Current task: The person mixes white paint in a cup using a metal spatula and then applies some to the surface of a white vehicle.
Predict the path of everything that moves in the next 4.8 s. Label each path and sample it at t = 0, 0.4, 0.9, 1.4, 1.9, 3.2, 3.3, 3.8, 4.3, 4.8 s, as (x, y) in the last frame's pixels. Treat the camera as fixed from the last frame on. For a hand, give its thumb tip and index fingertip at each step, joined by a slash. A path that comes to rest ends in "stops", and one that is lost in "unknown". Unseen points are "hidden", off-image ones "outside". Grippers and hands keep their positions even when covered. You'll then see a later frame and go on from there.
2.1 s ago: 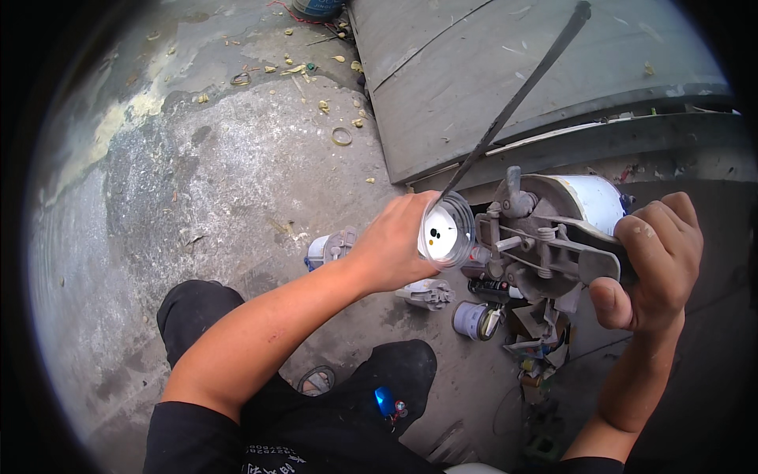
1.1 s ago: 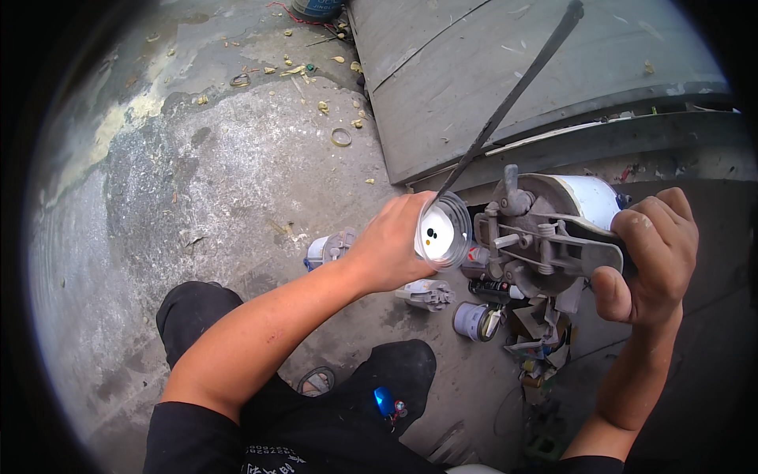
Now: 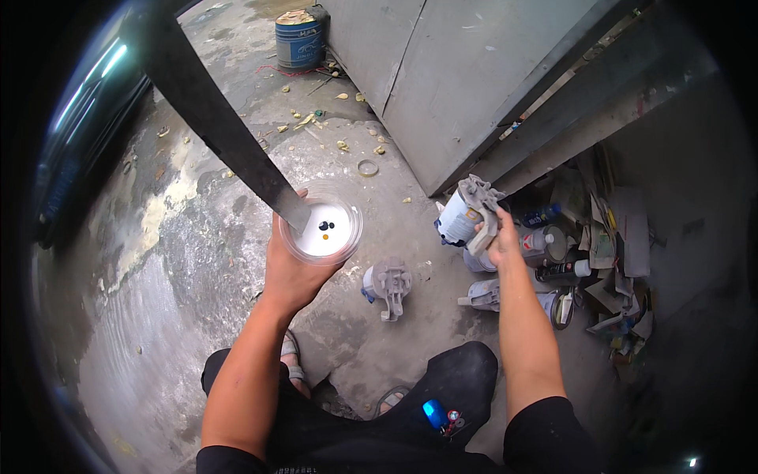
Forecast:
clear plastic cup of white paint: (321, 228) (324, 219) (349, 215) (361, 227) (395, 228) (428, 232) (430, 233) (430, 234) (428, 236) (414, 228)
long metal spatula: (219, 124) (238, 150) (268, 136) (262, 115) (325, 100) (406, 89) (410, 88) (412, 89) (409, 89) (378, 99)
paint can with grey pouring lid: (470, 216) (449, 249) stops
blue-labelled paint can with grey pouring lid: (387, 283) (387, 283) (387, 283) (395, 299) (500, 243) (537, 218) (537, 219) (530, 219) (528, 218) (537, 222)
left hand: (351, 251)/(302, 193) (351, 246)/(312, 191) (375, 243)/(341, 189) (389, 253)/(347, 195) (417, 251)/(378, 194) (439, 260)/(411, 203) (439, 260)/(409, 203) (441, 263)/(412, 203) (440, 265)/(410, 204) (431, 257)/(394, 199)
right hand: (499, 208)/(486, 213) (448, 270)/(447, 271) (429, 299)/(426, 302) (408, 279)/(402, 291) (529, 263)/(544, 253) (626, 203)/(623, 194) (623, 205)/(623, 195) (619, 214)/(625, 196) (567, 276)/(622, 195) (637, 182)/(608, 202)

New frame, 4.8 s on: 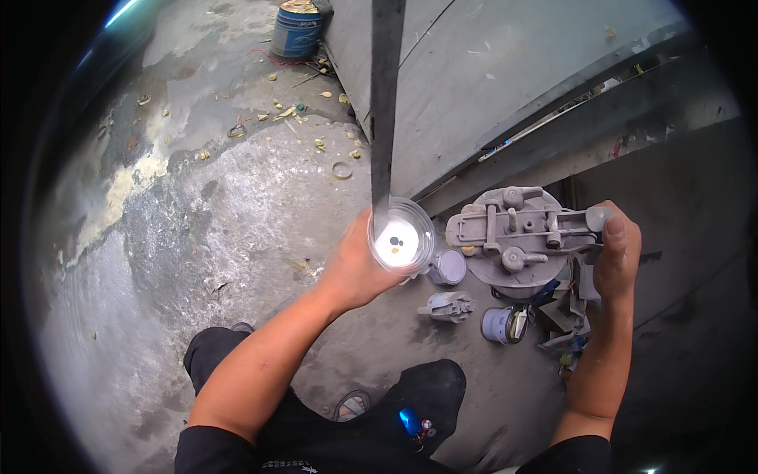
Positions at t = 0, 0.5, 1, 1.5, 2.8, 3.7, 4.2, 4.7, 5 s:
clear plastic cup of white paint: (399, 236) (361, 208) (361, 213) (374, 238) (430, 262) (438, 258) (439, 256) (444, 256) (446, 255)
long metal spatula: (384, 107) (290, 87) (300, 108) (316, 108) (452, 136) (472, 127) (471, 125) (480, 129) (485, 129)
blue-labelled paint can with grey pouring lid: (516, 241) (382, 284) (353, 278) stops
white paint can with grey pouring lid: (448, 307) (448, 307) (448, 307) (446, 308) (540, 251) (530, 245) (527, 243) (525, 239) (522, 238)
left hand: (413, 265)/(382, 205) (386, 236)/(348, 176) (387, 242)/(353, 187) (396, 265)/(364, 206) (432, 288)/(418, 234) (439, 287)/(426, 228) (440, 284)/(426, 225) (445, 283)/(431, 227) (445, 282)/(433, 226)
right hand: (612, 217)/(581, 229) (405, 284)/(394, 286) (426, 306)/(420, 312) (457, 307)/(441, 306) (589, 257)/(604, 239) (590, 244)/(601, 232) (585, 242)/(598, 229) (544, 264)/(595, 228) (553, 247)/(595, 226)

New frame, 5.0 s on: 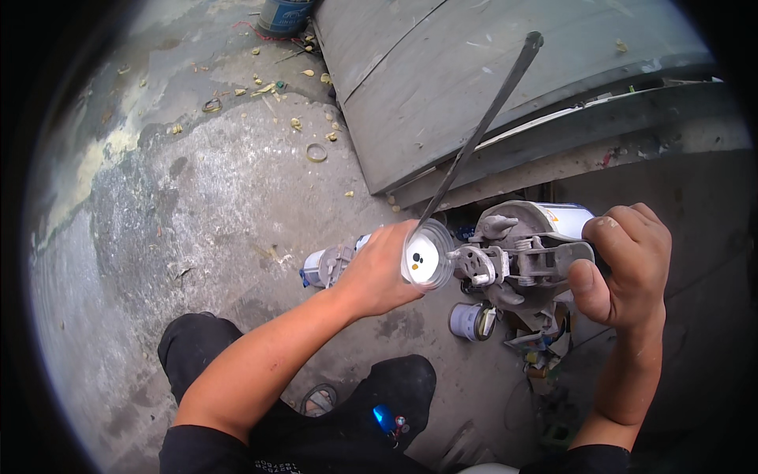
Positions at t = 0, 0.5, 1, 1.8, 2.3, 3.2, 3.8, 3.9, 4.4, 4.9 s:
clear plastic cup of white paint: (428, 255) (429, 255) (428, 255) (425, 256) (418, 259) (371, 258) (581, 335) (677, 345) hidden hidden
long metal spatula: (483, 126) (484, 127) (483, 127) (476, 127) (446, 128) (324, 102) (528, 22) hidden hidden hidden
white paint can with grey pouring lid: (525, 251) (524, 250) (529, 252) (538, 257) (542, 264) (428, 315) stops
left hand: (425, 284)/(416, 223) (428, 284)/(417, 223) (426, 285)/(415, 224) (425, 284)/(412, 225) (415, 286)/(406, 229) (382, 288)/(363, 220) (590, 391)/(579, 261) (668, 418)/(662, 259) unknown
right hand: (558, 266)/(599, 246) (570, 258)/(598, 245) (555, 282)/(602, 249) (555, 294)/(608, 247) (604, 264)/(594, 260) (392, 314)/(386, 317) unknown

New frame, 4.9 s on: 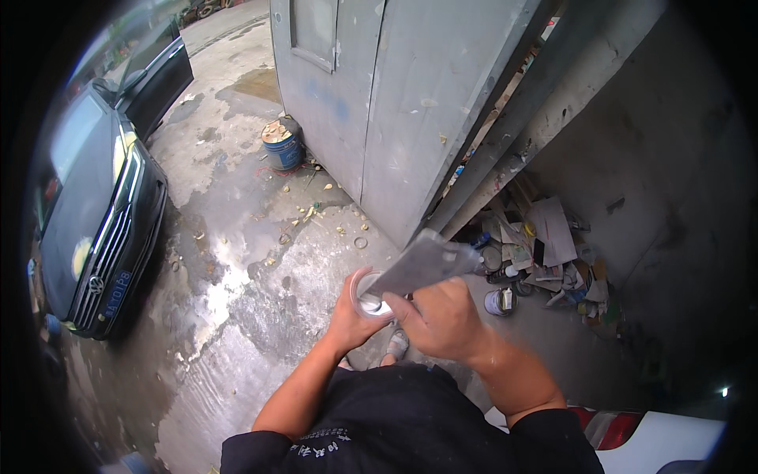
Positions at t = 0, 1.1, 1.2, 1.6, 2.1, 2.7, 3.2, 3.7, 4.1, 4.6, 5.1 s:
clear plastic cup of white paint: (372, 295) (406, 287) (413, 284) (397, 286) (400, 287) (404, 295) (398, 302) (397, 293) (394, 288) (403, 295) (400, 296)
long metal spatula: (417, 265) (504, 219) (497, 205) (448, 270) (497, 202) (499, 203) (505, 259) (437, 263) (495, 268) (454, 229) (510, 222)
left hand: (395, 313)/(369, 268) (421, 308)/(394, 261) (428, 304)/(401, 259) (415, 308)/(399, 262) (409, 312)/(396, 263) (411, 322)/(401, 274) (403, 332)/(404, 281) (409, 327)/(410, 274) (407, 311)/(393, 261) (410, 321)/(408, 272) (409, 321)/(404, 273)
right hand: (395, 294)/(417, 297) (462, 268)/(471, 264) (450, 266)/(460, 262) (417, 287)/(421, 276) (454, 259)/(461, 251) (458, 262)/(460, 255) (454, 287)/(464, 277) (417, 291)/(420, 280) (447, 287)/(448, 275) (422, 274)/(429, 262) (467, 263)/(474, 254)

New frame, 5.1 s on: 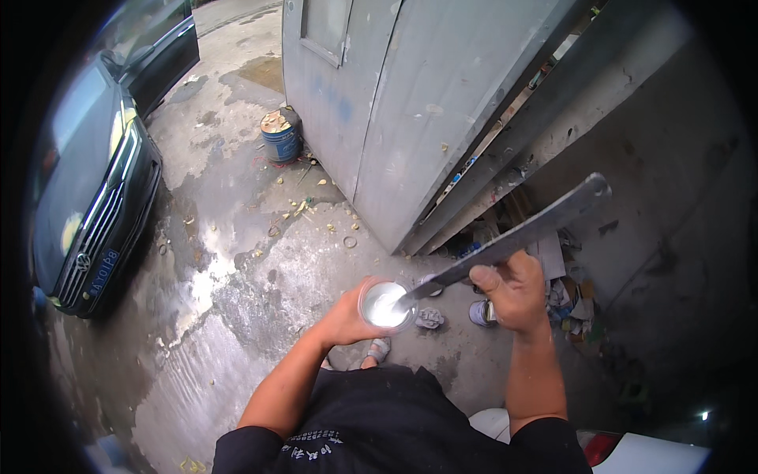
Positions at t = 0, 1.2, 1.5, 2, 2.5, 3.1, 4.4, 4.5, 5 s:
long metal spatula: (507, 243) (499, 271) (440, 291) (500, 220) (472, 290) (464, 285) (436, 260) (479, 273) (435, 267)
left hand: (394, 333)/(392, 283) (390, 321)/(376, 270) (396, 317)/(379, 270) (394, 334)/(393, 284) (392, 333)/(395, 281) (391, 318)/(381, 266) (384, 336)/(389, 286) (378, 342)/(387, 291) (374, 346)/(391, 297)
right hand: (458, 281)/(466, 273) (459, 291)/(462, 284) (405, 307)/(415, 302) (447, 269)/(461, 265) (429, 296)/(437, 286) (422, 287)/(421, 276) (410, 292)/(416, 280) (432, 298)/(435, 287) (392, 303)/(402, 292)

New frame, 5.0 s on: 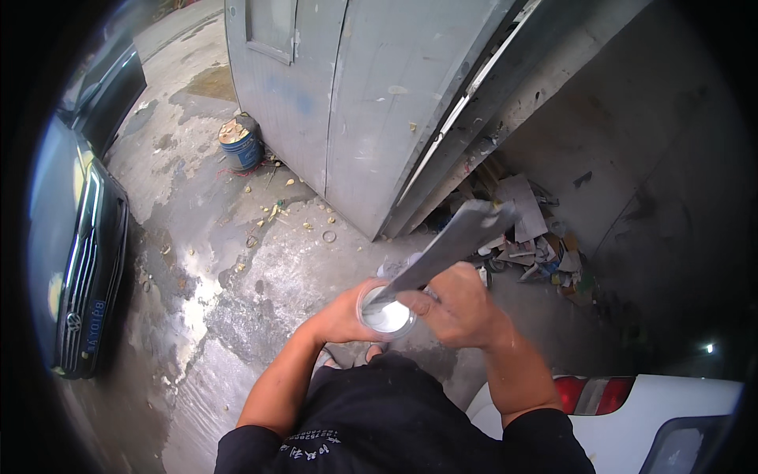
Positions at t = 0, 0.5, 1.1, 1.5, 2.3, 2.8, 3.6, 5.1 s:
clear plastic cup of white paint: (386, 310) (415, 282) (468, 263) (480, 269) (458, 264) (476, 313) (480, 351) (482, 367)
long metal spatula: (441, 252) (541, 210) (588, 233) (576, 222) (548, 276) (606, 324) (577, 383) (589, 382)
left hand: (388, 338)/(393, 286) (419, 311)/(417, 263) (471, 287)/(471, 243) (471, 293)/(485, 258) (456, 286)/(463, 240) (471, 334)/(488, 292) (468, 376)/(498, 336) (471, 387)/(498, 351)
right hand: (405, 296)/(413, 283) (502, 238)/(510, 243) (556, 245)/(558, 244) (541, 248)/(542, 242) (510, 254)/(517, 262) (564, 312)/(561, 323) (550, 385)/(555, 389) (552, 377)/(551, 385)

